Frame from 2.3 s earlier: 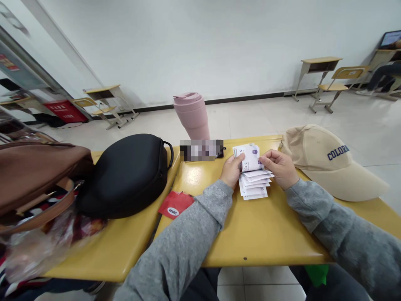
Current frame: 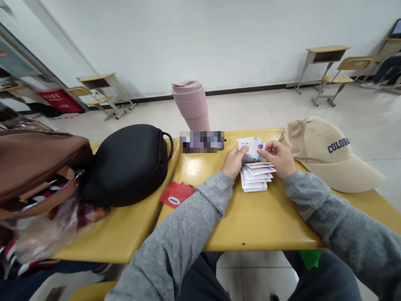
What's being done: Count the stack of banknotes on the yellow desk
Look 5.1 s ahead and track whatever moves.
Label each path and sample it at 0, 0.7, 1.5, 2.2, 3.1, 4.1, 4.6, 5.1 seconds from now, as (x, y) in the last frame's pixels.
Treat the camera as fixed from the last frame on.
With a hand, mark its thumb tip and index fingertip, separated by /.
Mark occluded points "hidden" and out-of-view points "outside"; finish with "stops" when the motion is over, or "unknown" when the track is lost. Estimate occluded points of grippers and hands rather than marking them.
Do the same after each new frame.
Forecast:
right hand: (258, 152)/(265, 153) (258, 152)/(264, 152) (260, 150)/(264, 154) (259, 155)/(262, 155) (259, 166)/(260, 165) outside unknown

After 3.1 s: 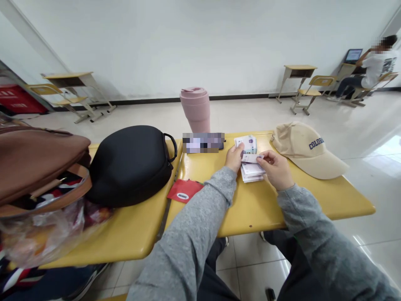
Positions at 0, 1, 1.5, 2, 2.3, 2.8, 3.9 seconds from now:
right hand: (259, 160)/(258, 160) (297, 215)/(242, 261) unknown

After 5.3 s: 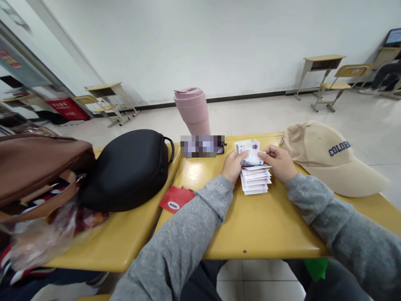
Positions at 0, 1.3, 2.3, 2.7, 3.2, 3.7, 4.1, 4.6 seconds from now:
left hand: (250, 152)/(249, 150) (245, 149)/(246, 150) (251, 153)/(250, 149) (249, 150)/(251, 150) (247, 149)/(250, 150) (244, 146)/(247, 148) (245, 147)/(247, 150) (247, 149)/(247, 150)

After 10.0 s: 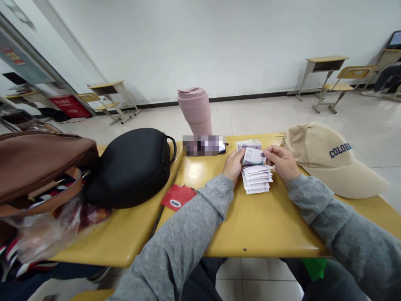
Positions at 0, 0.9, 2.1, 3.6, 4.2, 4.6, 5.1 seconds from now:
left hand: (247, 147)/(249, 149) (249, 150)/(251, 148) (253, 154)/(252, 150) (249, 149)/(249, 149) (253, 155)/(251, 151) (246, 147)/(248, 149) (247, 148)/(248, 150)

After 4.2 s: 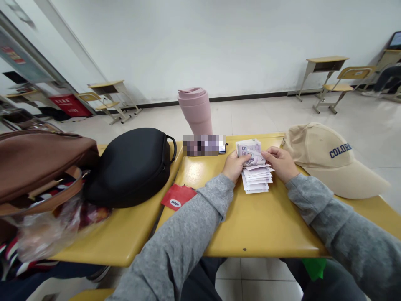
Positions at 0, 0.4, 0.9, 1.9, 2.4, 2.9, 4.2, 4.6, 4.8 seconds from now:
left hand: (254, 155)/(251, 151) (246, 147)/(248, 149) (247, 148)/(249, 150) (248, 149)/(249, 150) (251, 152)/(250, 149) (253, 154)/(251, 151) (250, 149)/(253, 150) (246, 147)/(251, 150) (245, 147)/(250, 152)

